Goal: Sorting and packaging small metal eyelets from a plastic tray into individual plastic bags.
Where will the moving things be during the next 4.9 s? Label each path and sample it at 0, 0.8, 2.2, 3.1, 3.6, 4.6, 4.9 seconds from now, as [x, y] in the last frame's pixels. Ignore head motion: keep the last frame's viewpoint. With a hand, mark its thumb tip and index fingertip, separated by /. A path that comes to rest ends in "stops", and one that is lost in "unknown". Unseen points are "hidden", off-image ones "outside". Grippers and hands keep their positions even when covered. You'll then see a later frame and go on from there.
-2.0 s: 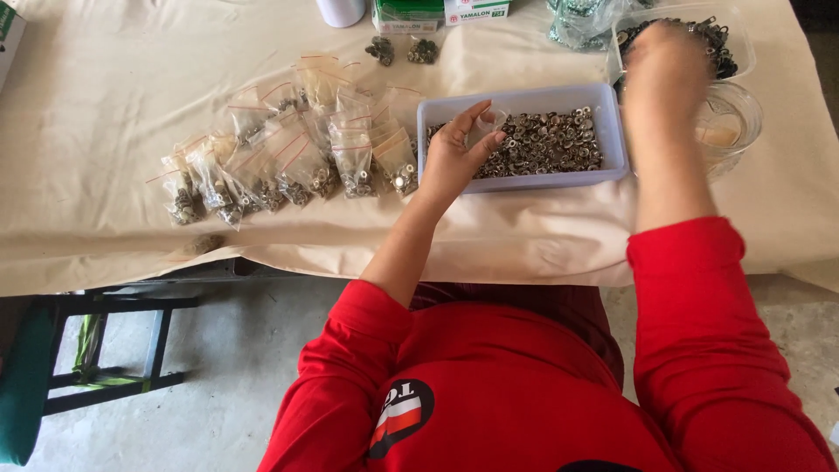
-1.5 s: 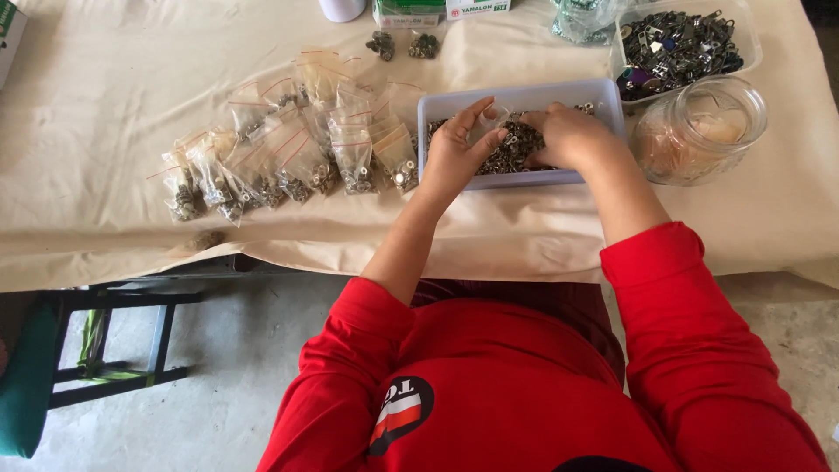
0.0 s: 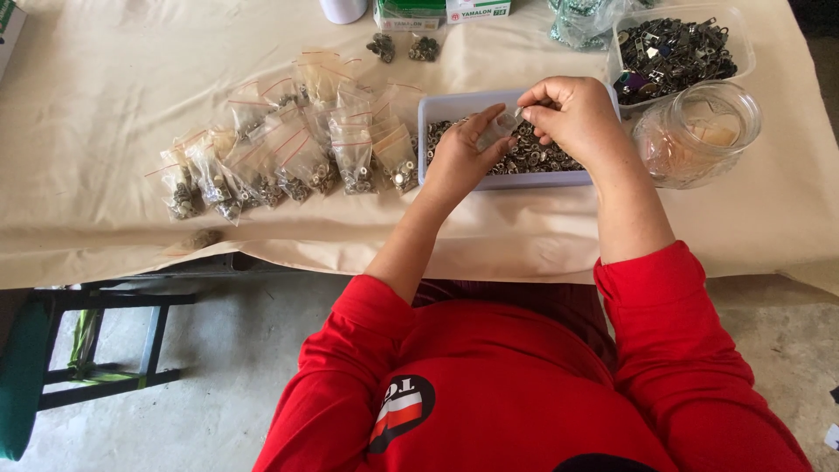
small clear zip bag: [499, 127] [501, 128] [500, 126] [485, 119] [499, 127] stops
left hand: [512, 141]/[503, 104] [515, 140]/[505, 105] [512, 139]/[505, 105] [500, 128]/[486, 95] [513, 140]/[500, 104] stops
right hand: [526, 111]/[519, 108] [523, 109]/[519, 106] [528, 104]/[513, 98] [537, 111]/[536, 111] [523, 101]/[521, 100] [528, 103]/[520, 97] [520, 103]/[515, 97]

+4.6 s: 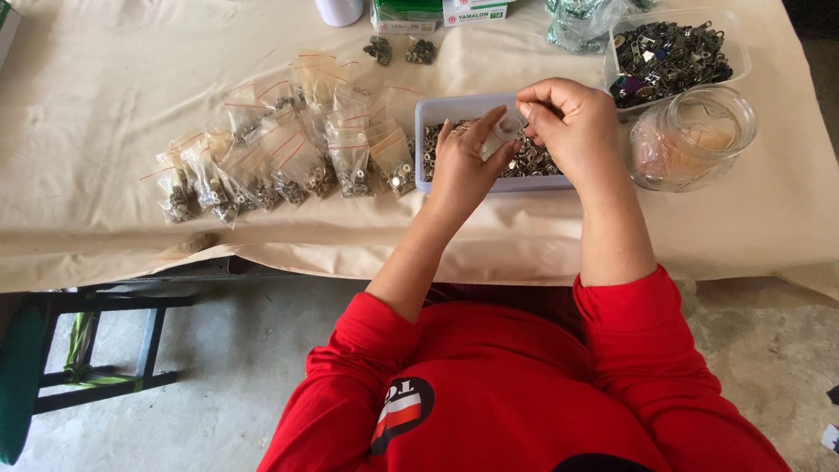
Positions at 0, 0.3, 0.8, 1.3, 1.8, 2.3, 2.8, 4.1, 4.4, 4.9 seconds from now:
right hand: [526, 106]/[518, 101] [518, 107]/[513, 101] [525, 163]/[534, 145] [544, 126]/[537, 122] [529, 110]/[522, 105] [526, 112]/[518, 101] [526, 112]/[517, 100] [528, 109]/[520, 101] [517, 167]/[512, 159] [542, 110]/[536, 109]

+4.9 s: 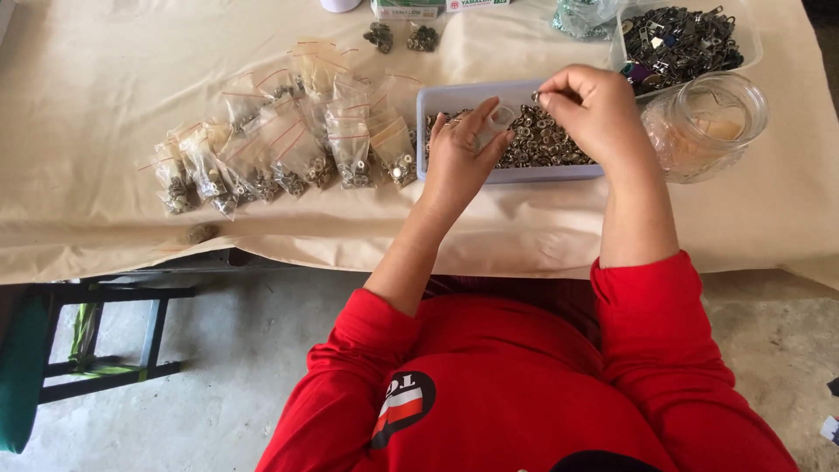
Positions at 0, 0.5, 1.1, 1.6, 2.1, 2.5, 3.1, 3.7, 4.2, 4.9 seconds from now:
right hand: [545, 98]/[539, 97] [525, 102]/[518, 99] [546, 128]/[545, 118] [527, 145]/[526, 146] [536, 96]/[529, 91] [528, 103]/[523, 99] [533, 143]/[526, 138] [521, 117]/[513, 109] [519, 120]/[503, 112] [516, 111]/[509, 95]

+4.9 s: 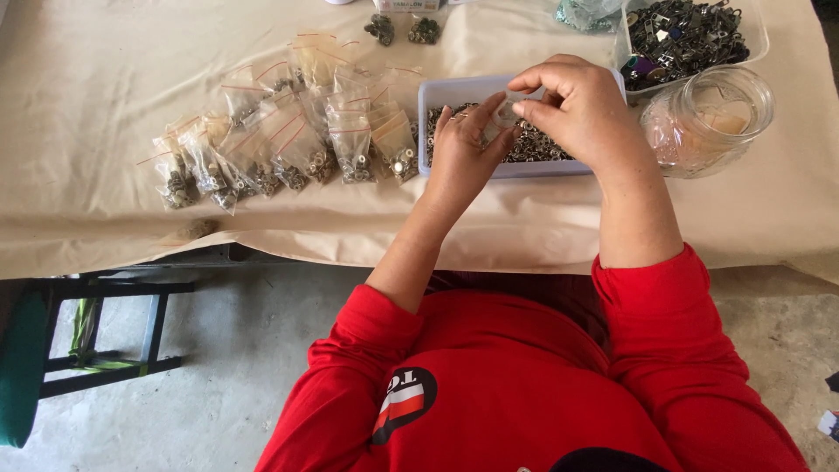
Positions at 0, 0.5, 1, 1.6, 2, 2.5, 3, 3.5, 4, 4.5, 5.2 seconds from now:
small metal eyelet: hidden hidden hidden hidden hidden hidden [538, 97] [517, 90] [519, 90] [523, 89] [517, 102]
right hand: [519, 105]/[513, 89] [503, 153]/[515, 154] [526, 113]/[524, 116] [521, 103]/[513, 97] [528, 118]/[522, 107] [523, 133]/[523, 124] [539, 100]/[536, 94] [520, 93]/[517, 86] [522, 93]/[521, 89] [526, 95]/[524, 91] [523, 100]/[520, 97]

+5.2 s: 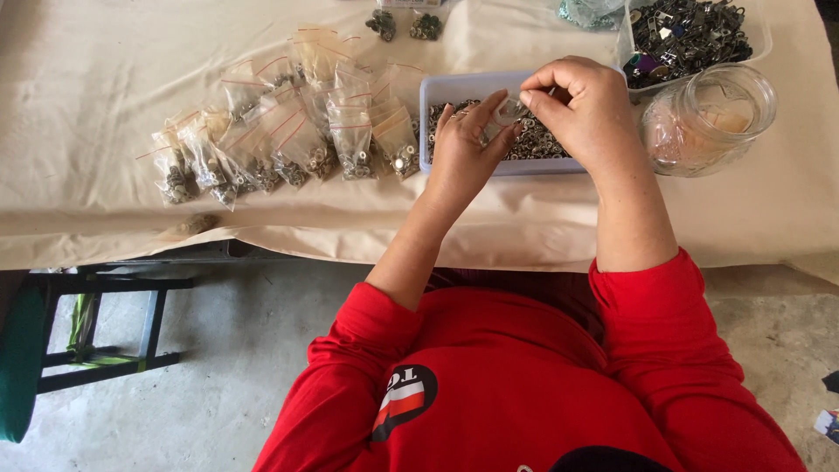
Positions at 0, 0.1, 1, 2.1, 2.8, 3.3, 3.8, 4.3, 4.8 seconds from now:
small clear zip bag: [505, 114] [504, 114] [520, 140] [342, 157] [343, 157] [355, 157] stops
left hand: [518, 128]/[506, 93] [517, 129]/[504, 94] [522, 170]/[535, 139] [339, 169]/[309, 132] [356, 181]/[301, 130] [368, 207]/[380, 183] [366, 241]/[373, 200] [359, 235]/[361, 204] [362, 309]/[365, 215]
right hand: [527, 95]/[524, 92] [525, 96]/[521, 94] [531, 128]/[545, 122] [557, 237]/[561, 215] [590, 224]/[596, 205] [726, 112]/[710, 112] [697, 115]/[672, 111] [699, 95]/[696, 125] [697, 94]/[689, 111]

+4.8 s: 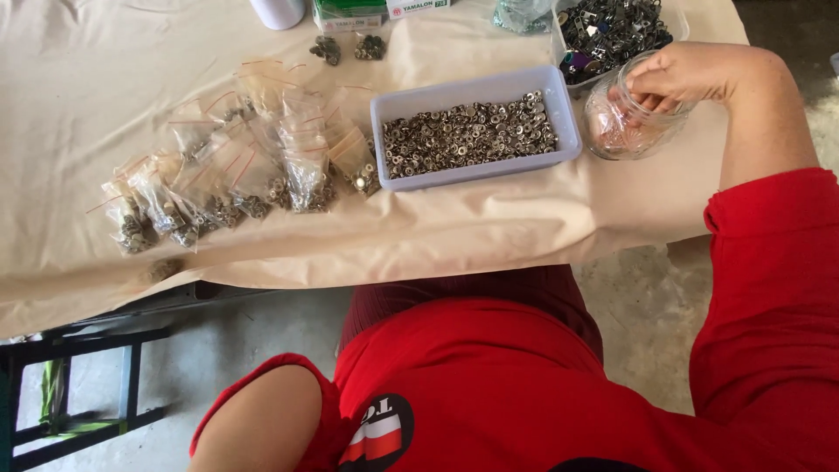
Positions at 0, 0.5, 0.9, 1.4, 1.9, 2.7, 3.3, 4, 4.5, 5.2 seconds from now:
small clear zip bag: hidden hidden hidden hidden hidden [672, 93] [684, 41] [499, 213] [446, 193] [470, 229]
yellowish zip bag: hidden hidden hidden hidden hidden [669, 96] [679, 45] [503, 216] [668, 89] [667, 97]
left hand: [322, 338]/[314, 245] [391, 268]/[389, 200] [421, 252]/[420, 198] [433, 256]/[435, 204] [435, 255]/[437, 205] [441, 246]/[446, 202] [480, 232]/[481, 178] [500, 217]/[519, 203] [450, 196]/[456, 179] [479, 230]/[485, 214]
right hand: [628, 85]/[625, 101] [604, 92]/[634, 112] [615, 95]/[633, 105] [613, 117]/[618, 122] [602, 133]/[615, 125] [668, 83]/[667, 76] [740, 23]/[736, 30] [521, 203]/[519, 197] [692, 104]/[673, 87] [486, 231]/[482, 224]

